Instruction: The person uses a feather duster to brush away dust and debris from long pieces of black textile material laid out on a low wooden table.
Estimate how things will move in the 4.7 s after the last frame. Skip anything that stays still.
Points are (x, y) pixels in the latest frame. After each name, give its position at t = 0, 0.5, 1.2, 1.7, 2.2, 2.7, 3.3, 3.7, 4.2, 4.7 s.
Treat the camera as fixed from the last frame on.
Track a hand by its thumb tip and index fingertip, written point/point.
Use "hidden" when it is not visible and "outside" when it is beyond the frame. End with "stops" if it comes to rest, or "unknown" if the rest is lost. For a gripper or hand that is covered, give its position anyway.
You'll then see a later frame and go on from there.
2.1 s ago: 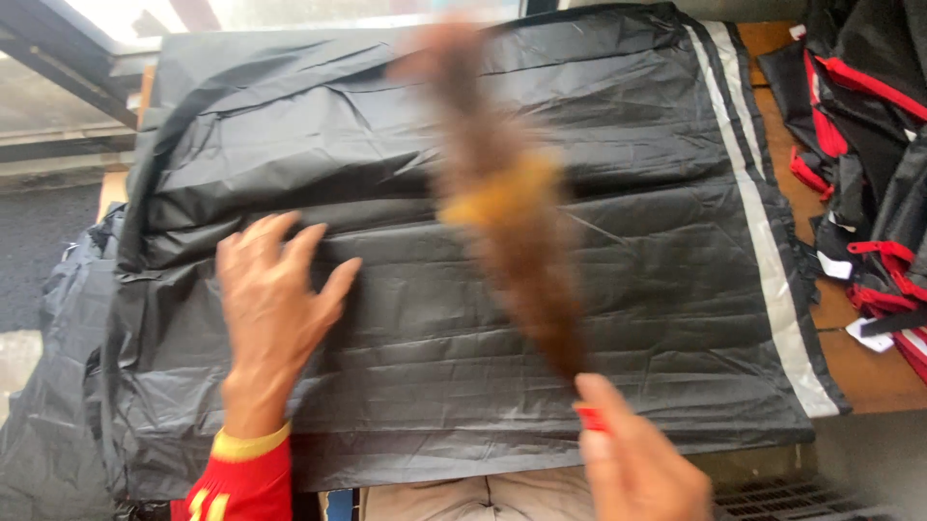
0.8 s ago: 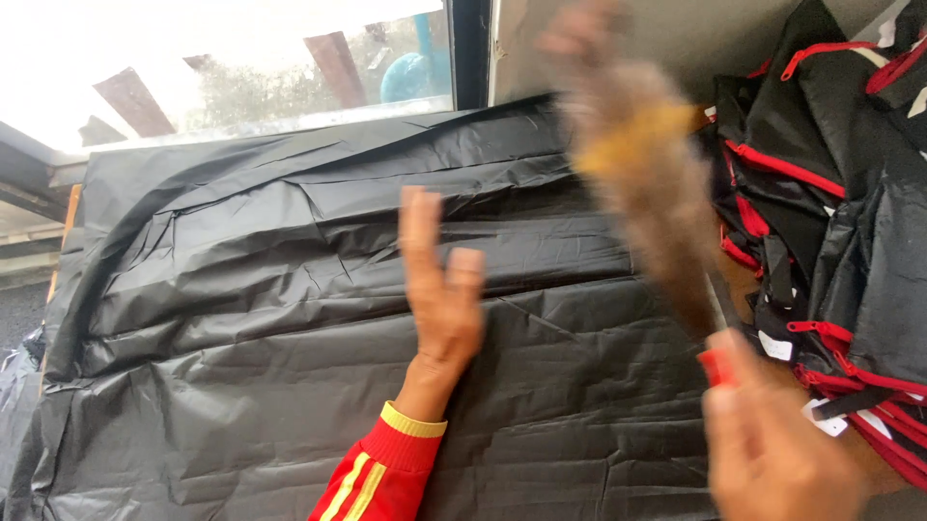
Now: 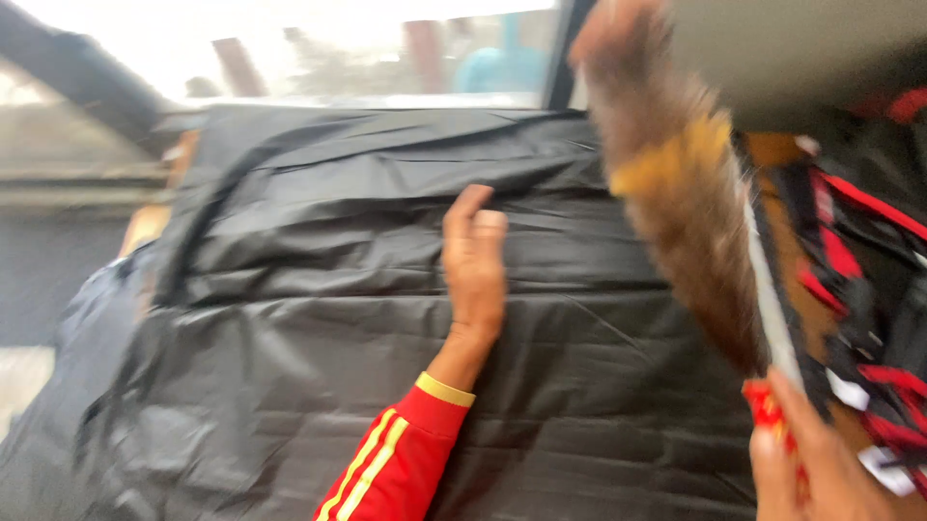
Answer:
brown feather duster with red handle: (684, 188) (387, 266) (181, 445) (214, 368) (259, 151) (493, 137) (431, 76) (422, 64) (375, 32) (381, 183)
black textile with silver stripe and red patch: (435, 318) (435, 318) (435, 318) (435, 318) (435, 318) (435, 318) (452, 258) (441, 245) (414, 236) (422, 358)
left hand: (491, 224)/(484, 196) (390, 298)/(368, 251) (367, 302)/(341, 250) (363, 297)/(333, 250) (364, 299)/(336, 246) (350, 213)/(327, 175) (360, 146)/(347, 99) (348, 160)/(317, 96) (315, 140)/(258, 95) (181, 299)/(191, 268)
right hand: (770, 434)/(776, 375) (577, 392)/(550, 349) (362, 368)/(310, 359) (373, 324)/(327, 300) (404, 268)/(405, 235) (607, 245)/(635, 243) (535, 128)/(559, 129) (534, 130)/(542, 102) (554, 119)/(550, 79) (655, 286)/(681, 269)

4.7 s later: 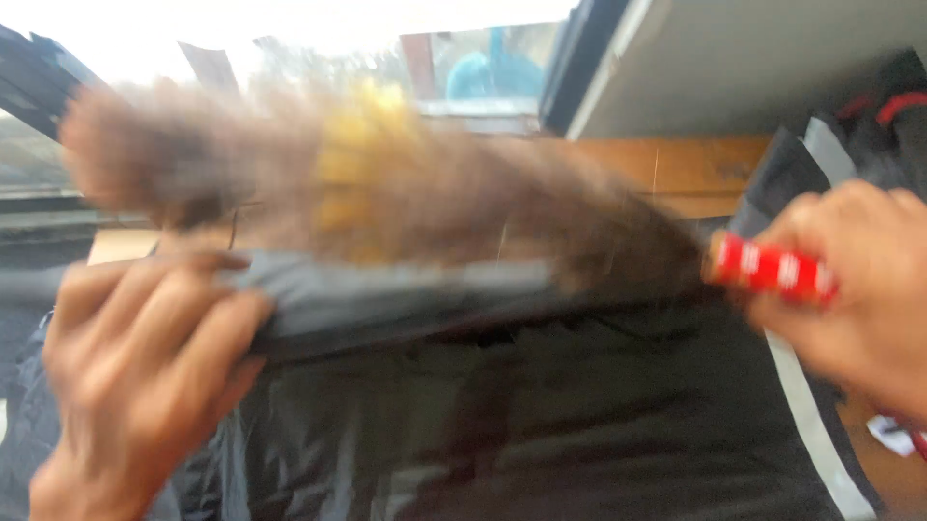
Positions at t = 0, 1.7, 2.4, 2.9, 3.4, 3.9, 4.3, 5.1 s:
brown feather duster with red handle: (427, 195) (397, 448) (770, 263) (811, 304) (769, 306) (740, 281) (506, 380) (521, 291)
black textile with silver stripe and red patch: (500, 384) (492, 330) (471, 320) stops
left hand: (269, 350)/(260, 309) (378, 474)/(380, 413) (648, 401)/(646, 336) (704, 372)/(680, 294) (712, 402)/(674, 296) (644, 469)/(615, 349) (619, 447)/(596, 372) (377, 413)/(355, 368)
right hand: (734, 295)/(764, 278) (602, 445)/(631, 463) (790, 498)/(801, 445) (871, 504)/(877, 459) (821, 495)/(843, 449) (839, 515)/(839, 468) outside/(685, 488) (613, 506)/(624, 441)

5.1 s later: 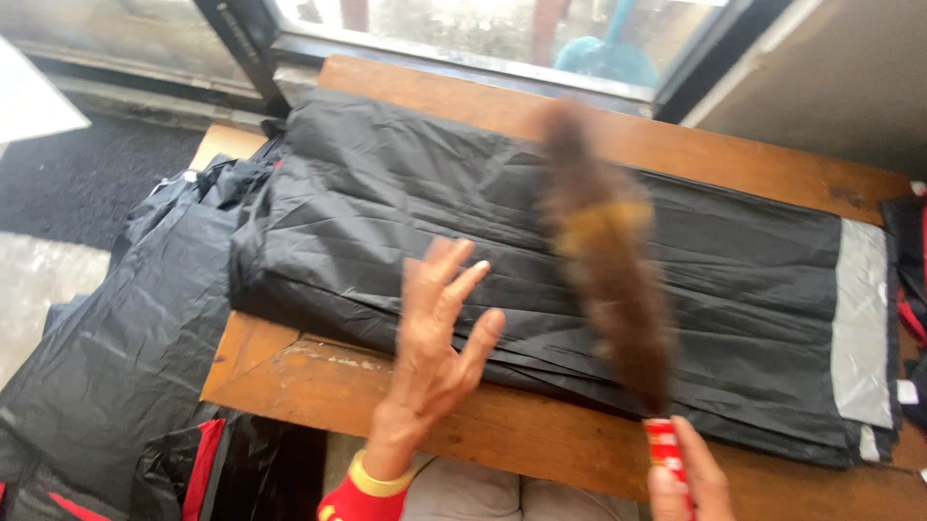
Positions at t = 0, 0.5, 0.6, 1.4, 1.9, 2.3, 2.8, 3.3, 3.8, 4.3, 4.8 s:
brown feather duster with red handle: (608, 260) (379, 279) (409, 237) (510, 190) (373, 246) (534, 284) (503, 325) (493, 324) (497, 307) (504, 300) (486, 192)
black textile with silver stripe and red patch: (543, 275) (543, 275) (543, 275) (543, 275) (543, 275) (543, 275) (580, 269) (582, 269) (587, 269) (589, 274) (550, 352)
left hand: (487, 310)/(479, 266) (339, 293)/(340, 265) (321, 282)/(319, 262) (268, 301)/(267, 254) (316, 291)/(284, 253) (443, 374)/(444, 325) (438, 336)/(428, 350) (434, 325)/(433, 338) (446, 310)/(446, 317) (435, 328)/(441, 332) (457, 227)/(462, 146)
right hand: (653, 470)/(674, 420) (483, 448)/(484, 395) (505, 426)/(515, 373) (508, 396)/(526, 345) (497, 430)/(505, 375) (651, 438)/(679, 433) (684, 406)/(704, 428) (690, 428)/(700, 418) (650, 418)/(700, 415) (743, 394)/(733, 395) (904, 315)/(889, 304)

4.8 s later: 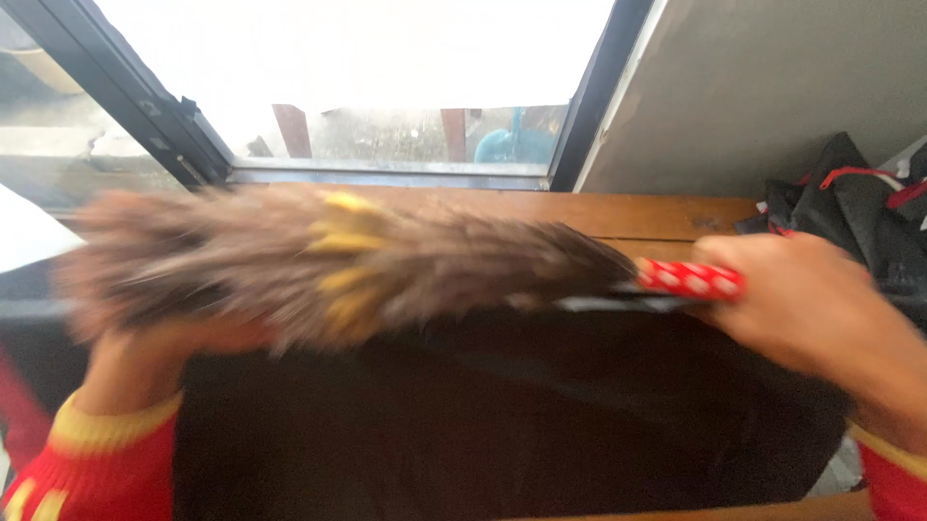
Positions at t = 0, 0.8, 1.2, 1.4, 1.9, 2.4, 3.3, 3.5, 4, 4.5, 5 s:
brown feather duster with red handle: (391, 269) (681, 235) (630, 283) (610, 303) (634, 299) (726, 292) (589, 301) (609, 317) (527, 330) (470, 340) (410, 282)
black textile with silver stripe and red patch: (463, 391) (450, 318) stops
left hand: (357, 300)/(360, 239) (524, 275)/(529, 227) (595, 297)/(595, 249) (593, 288)/(590, 256) (589, 285)/(589, 255) (578, 261)/(583, 228) (503, 285)/(507, 249) (504, 283)/(505, 251) (496, 275)/(492, 238) (365, 230)/(386, 210) (435, 329)/(392, 270)
right hand: (708, 305)/(698, 299) (703, 413)/(719, 386) unknown

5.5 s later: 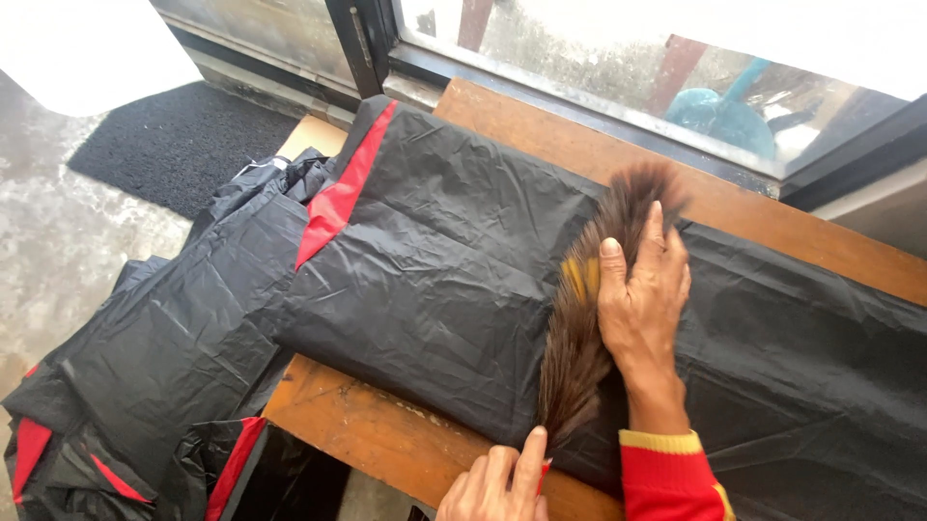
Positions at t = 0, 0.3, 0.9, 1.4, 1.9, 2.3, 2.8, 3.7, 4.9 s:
brown feather duster with red handle: (582, 304) (540, 297) (353, 261) (527, 328) (281, 202) (406, 251) (568, 284) (545, 304) (783, 383)
left hand: (531, 480)/(538, 426) (462, 459)/(462, 407) (317, 442)/(309, 397) (452, 484)/(458, 440) (314, 424)/(317, 384) (359, 417)/(363, 390) (463, 473)/(480, 435) (457, 460)/(463, 429) (629, 371)/(640, 313)
right hand: (617, 247)/(662, 208) (646, 253)/(687, 211) (601, 252)/(632, 223) (606, 273)/(638, 225) (594, 256)/(625, 226) (596, 256)/(630, 227) (603, 257)/(633, 226) (645, 266)/(670, 238) outside/(777, 471)

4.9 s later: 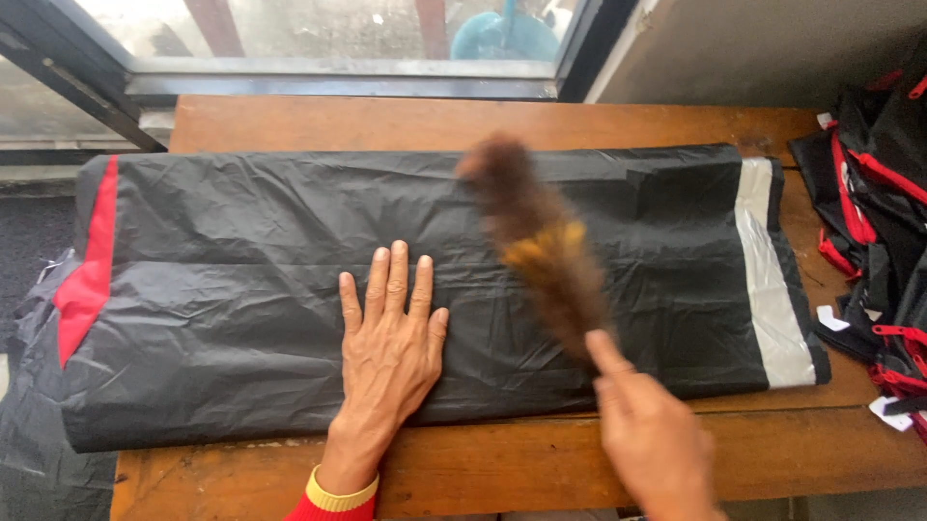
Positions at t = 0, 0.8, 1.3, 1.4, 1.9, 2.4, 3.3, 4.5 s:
brown feather duster with red handle: (553, 268) (775, 303) (546, 289) (565, 286) (759, 249) (540, 274) (818, 237) (818, 237)
left hand: (444, 315)/(428, 260) (484, 299)/(463, 250) (443, 203)/(439, 149) (444, 195)/(438, 150) (449, 189)/(435, 148) (422, 189)/(430, 146) (476, 197)/(456, 143) (487, 207)/(476, 156)
right hand: (604, 388)/(600, 337) (779, 433)/(788, 383) (615, 415)/(619, 368) (625, 404)/(622, 353) (742, 385)/(769, 346) (606, 388)/(594, 339) (573, 253)/(618, 193) (664, 176)/(703, 131)

